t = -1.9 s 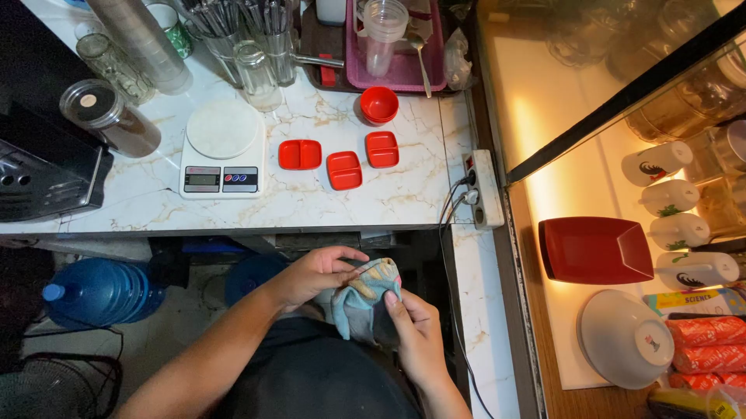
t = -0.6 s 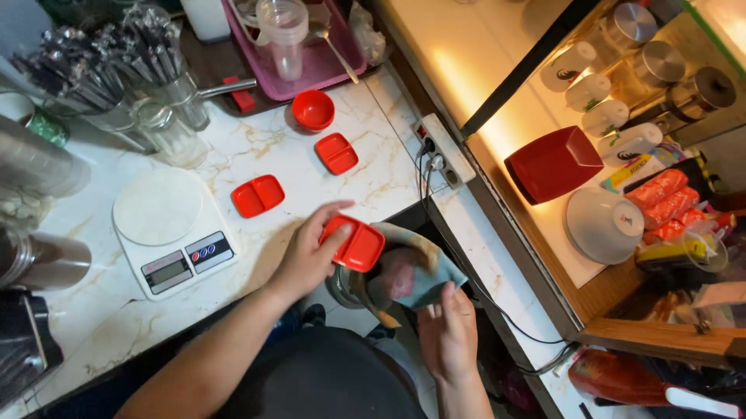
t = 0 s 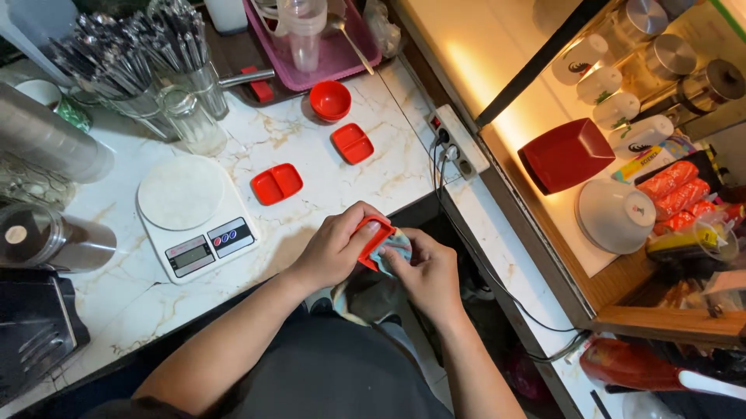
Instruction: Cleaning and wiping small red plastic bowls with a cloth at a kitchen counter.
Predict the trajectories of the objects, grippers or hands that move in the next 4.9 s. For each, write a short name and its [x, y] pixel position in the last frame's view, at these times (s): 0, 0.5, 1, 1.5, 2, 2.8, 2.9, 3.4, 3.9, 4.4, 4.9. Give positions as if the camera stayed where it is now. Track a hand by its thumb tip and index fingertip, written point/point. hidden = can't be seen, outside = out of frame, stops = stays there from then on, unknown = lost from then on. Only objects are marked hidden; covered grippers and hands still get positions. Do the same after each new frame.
red divided sauce dish: [374, 242] [368, 240] [374, 234] [375, 232] [374, 235] [379, 245] [377, 236] [358, 214] [372, 270] [372, 276] [373, 255]
light blue patterned cloth: [392, 254] [387, 259] [388, 271] [388, 269] [388, 276] [384, 279] [383, 275] [387, 284] [409, 227] [390, 273] [394, 261]
left hand: [375, 223]/[380, 222] [368, 222]/[374, 219] [373, 214]/[380, 212] [373, 212]/[379, 209] [371, 214]/[380, 212] [380, 229]/[388, 227] [377, 224]/[384, 218] [354, 214]/[358, 217] [367, 270]/[377, 253] [377, 274]/[369, 264] [383, 256]/[384, 235]
right hand: [384, 252]/[391, 231] [382, 248]/[381, 233] [392, 235]/[392, 242] [395, 237]/[393, 240] [391, 235]/[389, 238] [374, 267]/[381, 249] [375, 258]/[377, 249] [423, 260]/[405, 269] [411, 269]/[389, 254] [393, 265]/[395, 243] [396, 242]/[398, 238]

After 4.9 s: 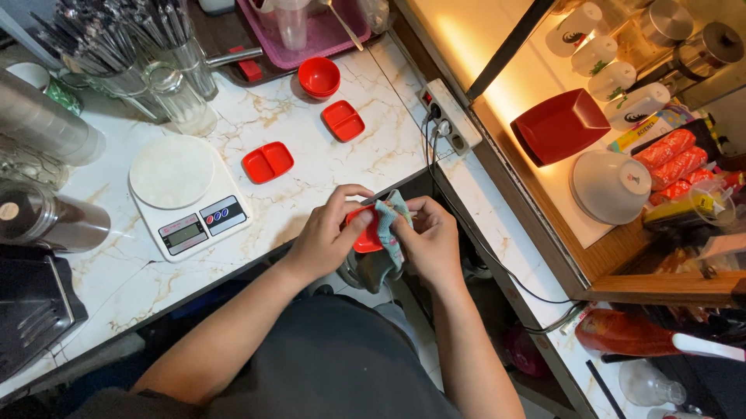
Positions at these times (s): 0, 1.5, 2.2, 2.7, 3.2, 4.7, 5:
red divided sauce dish: [366, 229] [358, 220] [370, 217] [371, 243] [359, 223] hidden hidden
light blue patterned cloth: [388, 236] [373, 246] [363, 261] [389, 232] [388, 238] [389, 230] [386, 225]
left hand: [375, 229]/[377, 209] [366, 199]/[363, 199] [365, 211]/[366, 212] [371, 219]/[368, 225] [359, 201]/[359, 207] [345, 207]/[408, 221] [341, 217]/[395, 226]
right hand: [389, 217]/[392, 214] [383, 224]/[377, 217] [386, 237]/[381, 231] [390, 243]/[377, 238] [385, 268]/[385, 238] [351, 281]/[373, 231] [348, 279]/[367, 225]

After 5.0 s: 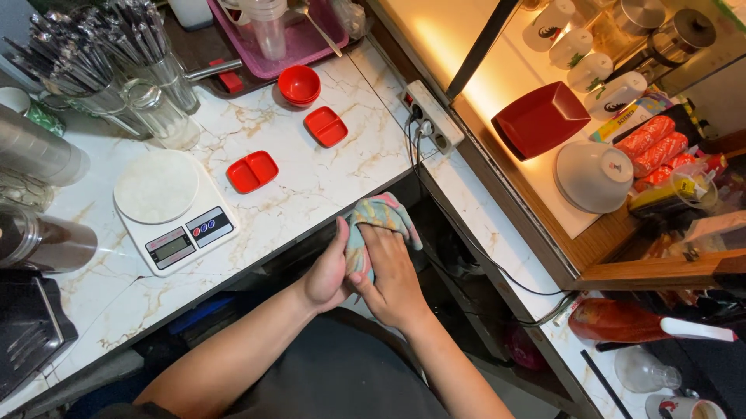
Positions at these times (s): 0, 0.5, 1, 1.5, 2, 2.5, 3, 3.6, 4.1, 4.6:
red divided sauce dish: hidden [349, 258] [353, 255] [338, 213] [331, 209] [338, 202] [346, 207] [354, 209] [368, 218] [354, 211]
light blue patterned cloth: [378, 223] [385, 230] [378, 210] [400, 227] [369, 214] [373, 208] [368, 209] [375, 202] [383, 243] [370, 228]
left hand: [334, 219]/[389, 225] [325, 221]/[395, 227] [337, 221]/[382, 225] [328, 203]/[350, 173] [333, 204]/[353, 171] [328, 195]/[346, 170] [336, 196]/[374, 177] [349, 217]/[369, 210] [376, 230]/[384, 222] [355, 221]/[369, 202]
right hand: [343, 279]/[360, 225] [350, 279]/[353, 249] [355, 266]/[359, 234] [418, 260]/[405, 241] [319, 291]/[350, 223] [325, 288]/[358, 216] [356, 254]/[364, 210] [364, 230]/[375, 192] [398, 208]/[389, 212] [385, 198]/[380, 210]

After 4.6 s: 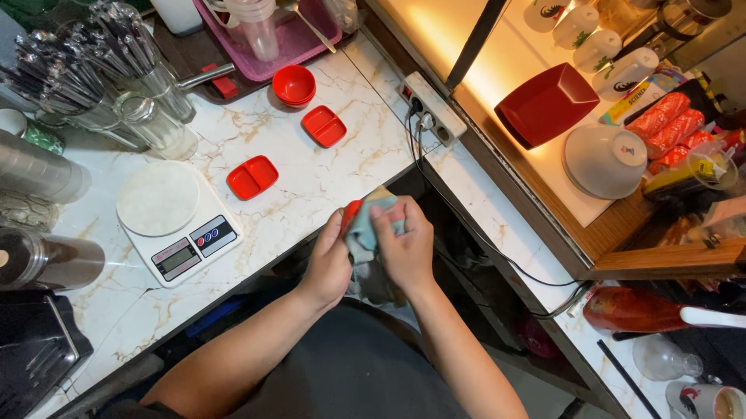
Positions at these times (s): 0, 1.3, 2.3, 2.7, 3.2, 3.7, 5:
red divided sauce dish: [352, 216] [400, 156] [385, 155] stops
red divided sauce dish: [324, 126] [324, 126] [344, 176] [404, 228] [394, 259] [372, 273] [357, 280]
light blue patterned cloth: [371, 230] [437, 290] [408, 268] [411, 253] [409, 284] [397, 287] [382, 253]
left hand: [355, 223]/[369, 203] [375, 171]/[390, 164] [326, 191]/[323, 188] [364, 231]/[377, 231] [365, 251]/[369, 242] [386, 278]/[369, 236] [337, 261]/[365, 239]
right hand: [384, 200]/[380, 212] [505, 269]/[460, 268] [461, 254]/[422, 242] [433, 245]/[424, 244] [411, 271]/[397, 254] [378, 307]/[378, 291] [387, 294]/[363, 268]

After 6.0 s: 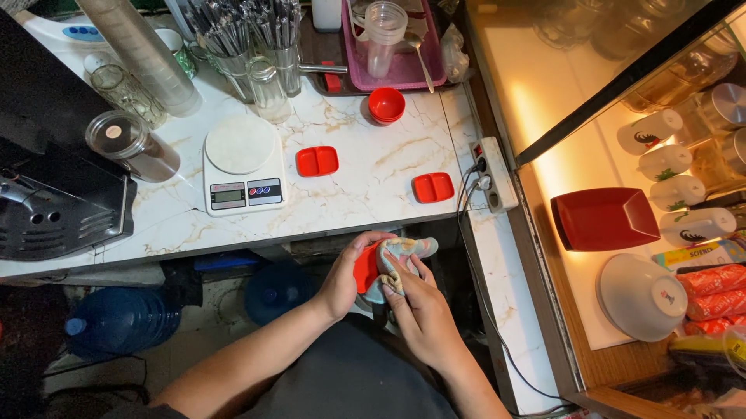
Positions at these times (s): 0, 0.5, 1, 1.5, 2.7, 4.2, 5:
red divided sauce dish: [369, 265] [365, 257] [364, 257] [365, 256] [370, 256] [373, 246] [387, 225]
light blue patterned cloth: [397, 260] [393, 256] [390, 257] [389, 259] [393, 262] [395, 278] [383, 256]
left hand: [360, 239]/[393, 240] [349, 228]/[386, 230] [351, 227]/[387, 231] [352, 224]/[389, 230] [359, 224]/[396, 234] [357, 218]/[396, 225] [371, 213]/[399, 213]
right hand: [386, 291]/[382, 256] [383, 292]/[376, 260] [383, 292]/[378, 260] [383, 290]/[380, 260] [392, 290]/[383, 269] [405, 280]/[391, 271] [377, 289]/[373, 255]

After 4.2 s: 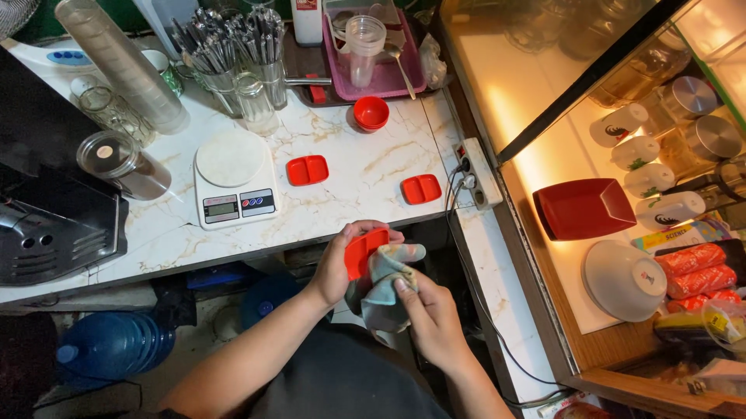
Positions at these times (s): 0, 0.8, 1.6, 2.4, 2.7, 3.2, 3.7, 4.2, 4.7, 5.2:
red divided sauce dish: [365, 253] [378, 232] [396, 245] [386, 238] [394, 232] [389, 239] [389, 238] [386, 240] [371, 254] [373, 262]
light blue patterned cloth: [388, 283] [375, 262] [381, 278] [377, 277] [378, 271] [373, 273] [375, 275] [374, 276] [384, 287] [388, 303]
left hand: [348, 226]/[387, 231] [362, 221]/[388, 220] [373, 235]/[406, 234] [374, 232]/[401, 227] [378, 229]/[405, 222] [373, 231]/[404, 228] [369, 228]/[404, 229] [370, 227]/[404, 232] [354, 226]/[392, 229] [358, 234]/[395, 239]
right hand: [399, 284]/[384, 277] [371, 294]/[365, 261] [378, 294]/[377, 262] [380, 286]/[376, 266] [379, 281]/[376, 257] [377, 284]/[370, 261] [371, 281]/[368, 256] [373, 282]/[370, 254] [389, 285]/[381, 277] [395, 289]/[385, 288]

